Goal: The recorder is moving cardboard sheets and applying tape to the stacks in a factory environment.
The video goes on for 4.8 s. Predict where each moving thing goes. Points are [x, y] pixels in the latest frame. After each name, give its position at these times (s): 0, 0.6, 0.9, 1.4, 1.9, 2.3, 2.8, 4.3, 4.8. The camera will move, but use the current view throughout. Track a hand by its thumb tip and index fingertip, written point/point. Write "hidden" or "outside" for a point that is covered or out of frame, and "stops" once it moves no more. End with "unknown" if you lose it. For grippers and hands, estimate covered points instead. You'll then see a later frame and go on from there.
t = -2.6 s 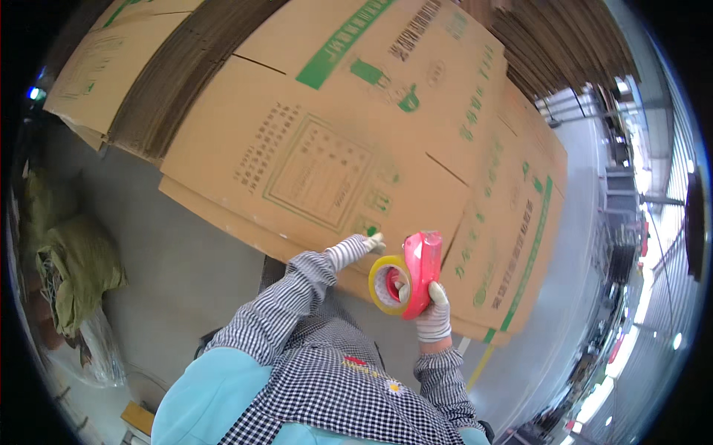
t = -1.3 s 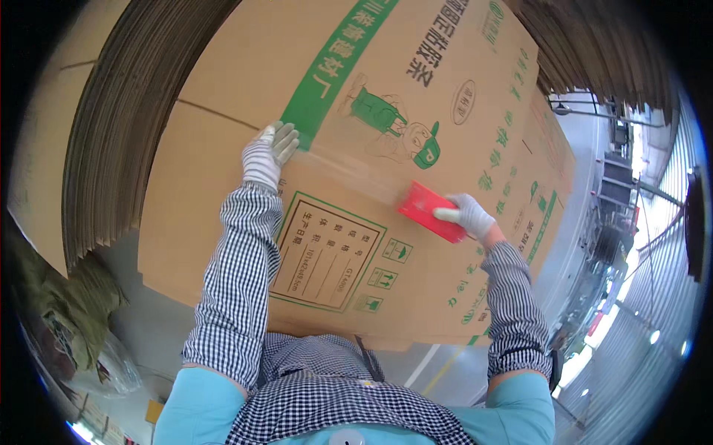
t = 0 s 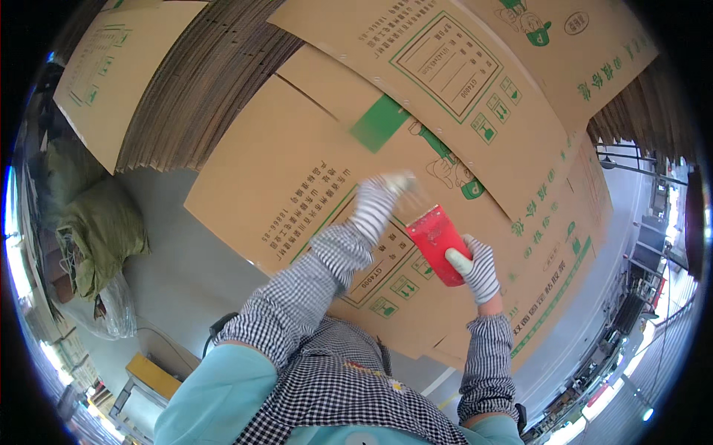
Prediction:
red tape dispenser with yellowish tape roll: [439, 245] [454, 231] [478, 262] [474, 312] [448, 396] [446, 393] hidden [374, 377] [370, 387]
flattened cardboard box with green print: [501, 56] [501, 56] [501, 56] [489, 113] [435, 276] [409, 228] outside hidden outside
left hand: [416, 179]/[418, 182] [334, 117]/[343, 121] [339, 119]/[347, 124] [413, 90]/[412, 100] [305, 304]/[305, 284] [315, 280]/[322, 272] [298, 365]/[293, 340] [132, 86]/[142, 48] [398, 337]/[401, 329]
right hand: [448, 252]/[452, 243] [458, 230]/[461, 233] [469, 256]/[484, 257] [473, 310]/[485, 317] [453, 390]/[454, 396] [452, 393]/[453, 391] [447, 391]/[453, 386] [385, 381]/[383, 379] [378, 394]/[372, 392]

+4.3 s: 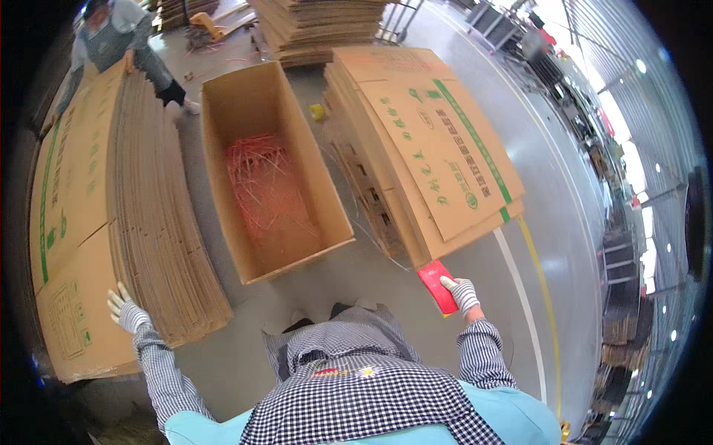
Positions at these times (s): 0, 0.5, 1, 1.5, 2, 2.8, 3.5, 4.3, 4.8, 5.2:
red tape dispenser with yellowish tape roll: [438, 287] [459, 304] [492, 324] [503, 300] [481, 271] [481, 232] [489, 241] [477, 250] [439, 255] [440, 259]
flattened cardboard box with green print: [72, 211] [126, 188] stops
flattened cardboard box with green print: [429, 128] [429, 128] [439, 155] [456, 155] [469, 156] [417, 150] [377, 182] [404, 198] stops
flattened cardboard box with green print: [440, 245] [440, 245] [440, 245] [462, 239] [483, 237] [430, 246] [391, 250] stops
left hand: [137, 312]/[120, 285] [414, 255]/[411, 252] [432, 223]/[418, 229] [431, 236]/[419, 247] [467, 220]/[459, 214] [405, 259]/[382, 249] [388, 244]/[387, 245] [456, 255]/[464, 238] [373, 282]/[366, 281] [349, 291]/[346, 295]
right hand: [443, 278]/[445, 283] [468, 300]/[466, 306] [499, 318]/[492, 323] [508, 294]/[501, 299] [491, 262]/[483, 262] [489, 219]/[485, 217] [501, 239]/[489, 234] [493, 256]/[481, 242] [446, 258]/[444, 245] [452, 260]/[452, 246]

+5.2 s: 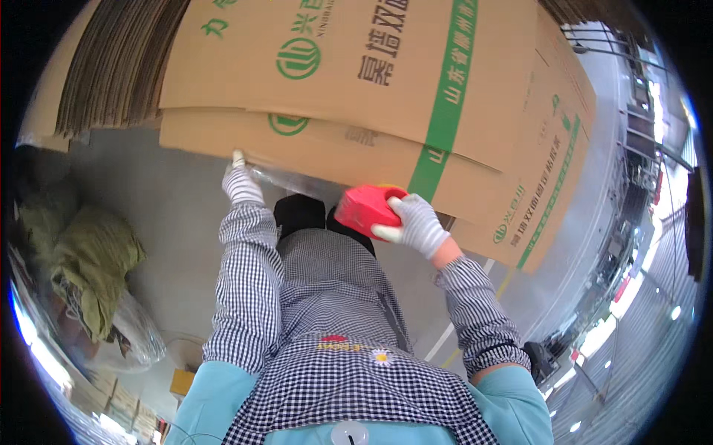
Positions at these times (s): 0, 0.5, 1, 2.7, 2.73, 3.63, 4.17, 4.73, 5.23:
red tape dispenser with yellowish tape roll: [369, 210] [455, 209] [486, 250] [459, 284] [454, 282] [346, 266] [345, 257] [445, 239] [463, 228]
flattened cardboard box with green print: [362, 56] [362, 56] [362, 56] [361, 89] [359, 88] [339, 120] [344, 111] [352, 115] [357, 91]
flattened cardboard box with green print: [334, 150] [337, 147] [556, 269] stops
left hand: [238, 148]/[241, 153] [230, 143]/[234, 144] [335, 140]/[300, 131] [310, 189]/[308, 193] [307, 192]/[305, 199] [262, 226]/[264, 216] [221, 196]/[231, 194] [211, 197]/[220, 190] [296, 187]/[259, 190]
right hand: [381, 228]/[402, 213] [441, 221]/[451, 216] [480, 260]/[498, 257] [463, 302]/[464, 273] [458, 302]/[460, 273] [353, 285]/[369, 263] [354, 274]/[376, 254] [434, 259]/[448, 249] [461, 235]/[471, 228]

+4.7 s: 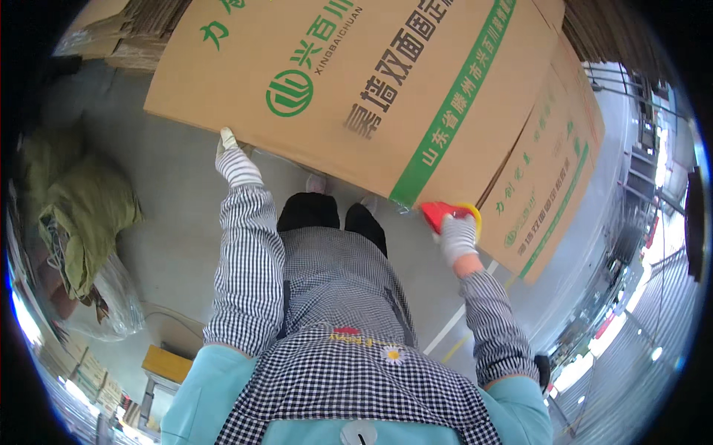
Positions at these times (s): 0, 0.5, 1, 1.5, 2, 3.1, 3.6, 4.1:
red tape dispenser with yellowish tape roll: [450, 217] [470, 206] [458, 195] [474, 253] [484, 273] [530, 335] [443, 341] [441, 328]
flattened cardboard box with green print: [379, 72] [389, 47] [381, 33] [430, 17] outside [492, 152] [371, 278] [355, 253]
left hand: [223, 128]/[232, 126] [312, 131]/[274, 126] [436, 217]/[429, 210] [277, 162]/[288, 153] [301, 141]/[310, 139] [340, 285]/[330, 253] [278, 319]/[282, 303] [280, 312]/[279, 294]
right hand: [438, 237]/[453, 228] [468, 212]/[477, 208] [455, 199]/[460, 193] [486, 253]/[478, 245] [495, 274]/[486, 263] [528, 339]/[532, 330] [437, 345]/[446, 337] [438, 331]/[445, 324]

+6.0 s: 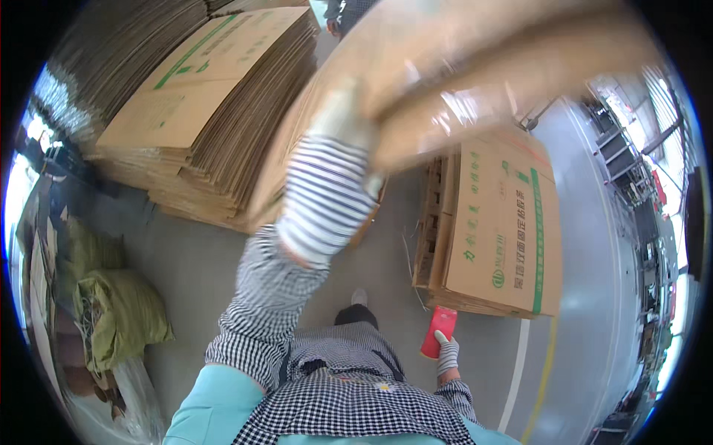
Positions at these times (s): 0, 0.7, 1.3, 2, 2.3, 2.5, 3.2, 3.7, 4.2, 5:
red tape dispenser with yellowish tape roll: [439, 332] [469, 314] [426, 193] [384, 144] [384, 148] [419, 159] [421, 156] [387, 151] [386, 159] [443, 171]
flattened cardboard box with green print: [390, 56] [343, 147] stops
flattened cardboard box with green print: [490, 95] [360, 164] [359, 162] [359, 162] [359, 162] [359, 162] [365, 103] [359, 59] stops
left hand: [374, 157]/[367, 120] [355, 254]/[356, 239] [398, 188]/[417, 206] [321, 127]/[317, 126] [319, 125]/[321, 128] [319, 131]/[324, 135] [358, 146]/[372, 160] [367, 136]/[378, 141] [313, 139]/[306, 133] [317, 139]/[321, 144]
right hand: [439, 332]/[441, 330] [471, 313]/[471, 313] [442, 186]/[428, 194] [381, 138]/[390, 145] [382, 141]/[394, 148] [418, 154]/[426, 160] [425, 152]/[429, 158] [391, 145]/[394, 153] [383, 153]/[394, 160] [423, 182]/[434, 178]

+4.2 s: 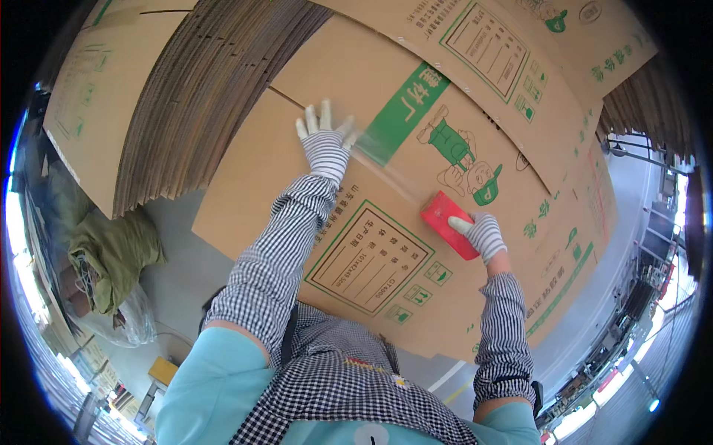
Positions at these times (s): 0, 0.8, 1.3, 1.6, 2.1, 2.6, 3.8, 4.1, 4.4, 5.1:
red tape dispenser with yellowish tape roll: [451, 225] [510, 261] [472, 341] [445, 378] [447, 400] [413, 412] [340, 410] [350, 395] [345, 410] [380, 421]
flattened cardboard box with green print: [535, 50] [535, 50] [541, 91] [535, 162] [436, 281] [401, 316] [89, 24] outside hidden hidden
left hand: [344, 130]/[334, 113] [353, 129]/[358, 131] [455, 85]/[452, 90] [466, 118]/[460, 109] [302, 288]/[308, 281] [368, 313]/[363, 294] [71, 151]/[53, 162] [148, 119]/[156, 87] [119, 112]/[126, 77] [416, 317]/[410, 312]
right hand: [451, 220]/[462, 222] [479, 259]/[495, 257] [470, 345]/[482, 349] [448, 380]/[451, 379] [456, 408]/[452, 399] [425, 410]/[421, 400] [345, 422]/[341, 402] [359, 403]/[359, 391] [351, 421]/[352, 406] [384, 426]/[379, 418]

